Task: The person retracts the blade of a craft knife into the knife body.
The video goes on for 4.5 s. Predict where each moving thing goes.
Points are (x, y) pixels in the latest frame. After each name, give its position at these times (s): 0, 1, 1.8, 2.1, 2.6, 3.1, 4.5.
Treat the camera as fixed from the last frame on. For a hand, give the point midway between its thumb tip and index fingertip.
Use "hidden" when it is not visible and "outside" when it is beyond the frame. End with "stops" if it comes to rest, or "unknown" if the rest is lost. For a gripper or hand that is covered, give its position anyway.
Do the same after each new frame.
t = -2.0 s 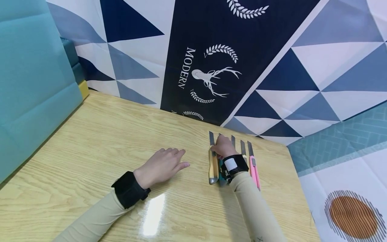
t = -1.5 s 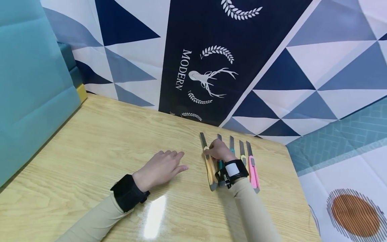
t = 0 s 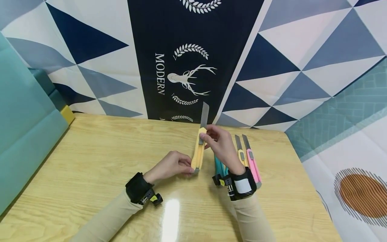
yellow craft knife: (199, 151) (197, 149) (196, 148) (196, 147) (196, 146) stops
left hand: (200, 170) (197, 168) (196, 168) (197, 166) (196, 165) stops
right hand: (207, 133) (205, 136) (203, 138) (204, 136) (203, 137) stops

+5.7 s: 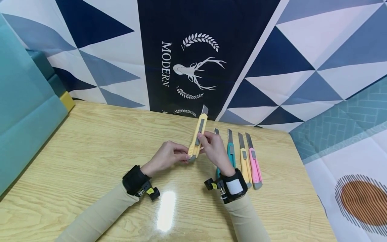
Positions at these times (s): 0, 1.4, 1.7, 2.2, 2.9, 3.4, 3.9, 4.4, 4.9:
yellow craft knife: (198, 137) (195, 133) (194, 133) (195, 133) (204, 129) (203, 127) (197, 136) (185, 145) (159, 144)
left hand: (197, 157) (196, 153) (195, 152) (194, 151) (196, 151) (195, 149) (193, 149) (185, 141) (163, 140)
right hand: (203, 137) (200, 137) (199, 138) (198, 139) (199, 139) (199, 137) (197, 140) (187, 147) (187, 148)

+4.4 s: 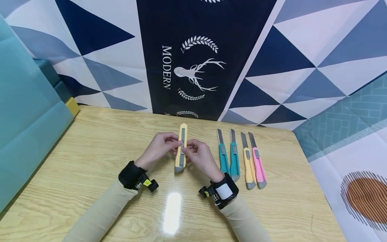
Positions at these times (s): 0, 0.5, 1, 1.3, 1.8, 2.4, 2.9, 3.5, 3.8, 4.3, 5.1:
yellow craft knife: (181, 148) (158, 147) (155, 149) stops
teal craft knife: (224, 160) (224, 160) (224, 160) (224, 160) (224, 160) (224, 160) (220, 165) (220, 166) (217, 165) (208, 160) (204, 151)
left hand: (188, 142) (166, 141) (162, 143) (161, 144) (161, 145) (162, 141) (175, 142) (183, 148) (185, 150) (194, 159) (202, 167)
right hand: (189, 148) (189, 149) (188, 152) (188, 153) (192, 150) (229, 144) (229, 152) (226, 156) (224, 154) (212, 146) (212, 134)

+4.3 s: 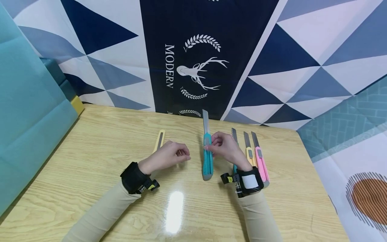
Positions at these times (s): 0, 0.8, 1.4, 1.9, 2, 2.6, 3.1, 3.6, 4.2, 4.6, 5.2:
teal craft knife: (207, 156) (204, 146) (203, 147) (203, 150) (203, 150) (203, 150) (203, 151) (203, 151) (201, 147) stops
left hand: (196, 158) (204, 166) (203, 166) (202, 168) (202, 169) (201, 170) (202, 171) (202, 170) (202, 166) stops
right hand: (214, 145) (214, 133) (214, 133) (213, 134) stops

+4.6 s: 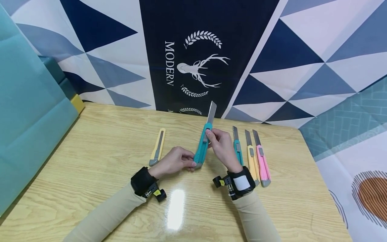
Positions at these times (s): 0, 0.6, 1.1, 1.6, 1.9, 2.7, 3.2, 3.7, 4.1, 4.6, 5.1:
teal craft knife: (203, 146) (203, 144) (203, 144) (202, 142) (202, 140) (202, 140) (202, 140) stops
left hand: (203, 164) (203, 162) (203, 162) (203, 160) (202, 158) stops
right hand: (212, 135) (212, 135) (211, 136) (210, 136) (209, 135) (208, 136) (208, 139) (206, 138) stops

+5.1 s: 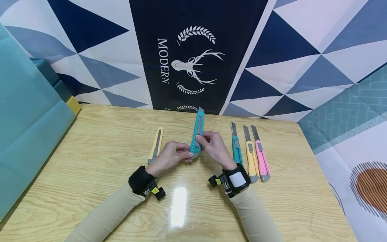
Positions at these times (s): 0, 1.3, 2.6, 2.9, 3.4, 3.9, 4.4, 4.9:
teal craft knife: (197, 135) (196, 132) (195, 133) (194, 135) (194, 140) (183, 148) (173, 148) (171, 147)
left hand: (199, 154) (198, 150) (196, 152) (195, 153) (195, 157) (185, 141) (174, 126) (171, 124)
right hand: (202, 138) (202, 137) (200, 140) (202, 136) (201, 140) (192, 146) (181, 147) (180, 146)

